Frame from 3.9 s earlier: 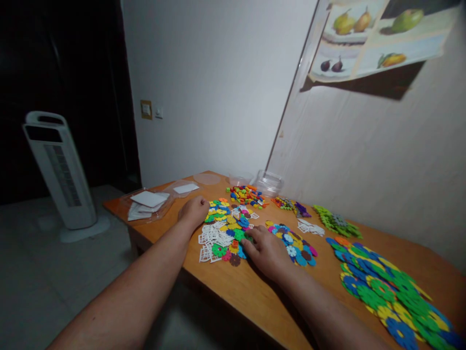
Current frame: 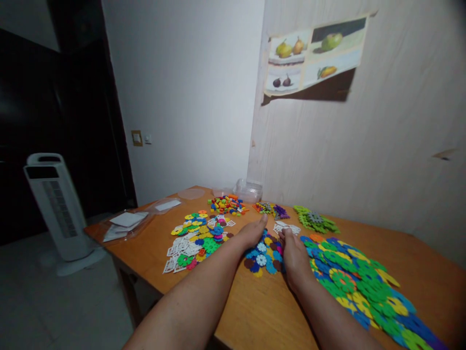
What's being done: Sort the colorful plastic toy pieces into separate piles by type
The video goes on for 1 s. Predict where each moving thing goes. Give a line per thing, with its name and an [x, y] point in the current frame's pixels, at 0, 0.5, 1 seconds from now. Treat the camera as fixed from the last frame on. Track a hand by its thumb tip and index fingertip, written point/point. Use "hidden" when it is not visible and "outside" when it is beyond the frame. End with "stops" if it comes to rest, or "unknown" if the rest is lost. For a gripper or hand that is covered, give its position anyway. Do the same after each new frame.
left hand: [267, 215]/[266, 224] [261, 212]/[266, 222] [258, 214]/[262, 218]

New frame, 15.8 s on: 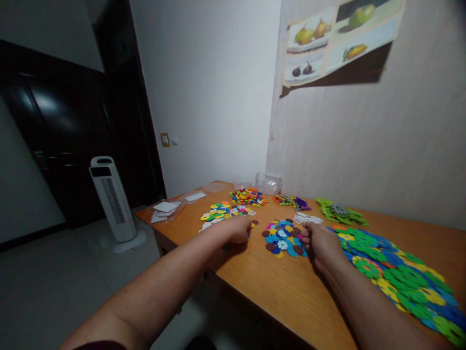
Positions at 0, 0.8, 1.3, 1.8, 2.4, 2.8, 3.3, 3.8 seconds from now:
left hand: [241, 242]/[247, 241] [268, 222]/[267, 220] [229, 228]/[234, 228] [224, 238]/[229, 238] [241, 202]/[239, 204] [248, 189]/[247, 192] [242, 212]/[244, 211] [243, 212]/[246, 212]

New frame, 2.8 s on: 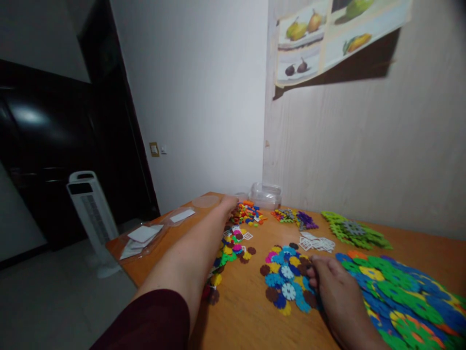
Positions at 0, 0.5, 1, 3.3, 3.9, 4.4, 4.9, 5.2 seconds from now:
left hand: [243, 205]/[242, 209] [237, 234]/[239, 233] [238, 235]/[241, 234] [249, 255]/[251, 255] [267, 233]/[269, 230] [240, 247]/[243, 246] [261, 235]/[262, 233] [236, 256]/[242, 254]

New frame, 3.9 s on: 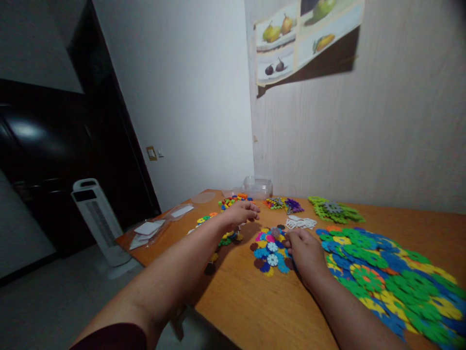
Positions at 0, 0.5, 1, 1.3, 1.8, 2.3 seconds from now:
left hand: [256, 217]/[258, 215] [235, 233]/[237, 232] [251, 219]/[252, 218] [230, 239]/[236, 238] [228, 235]/[234, 237] [233, 230]/[235, 231]

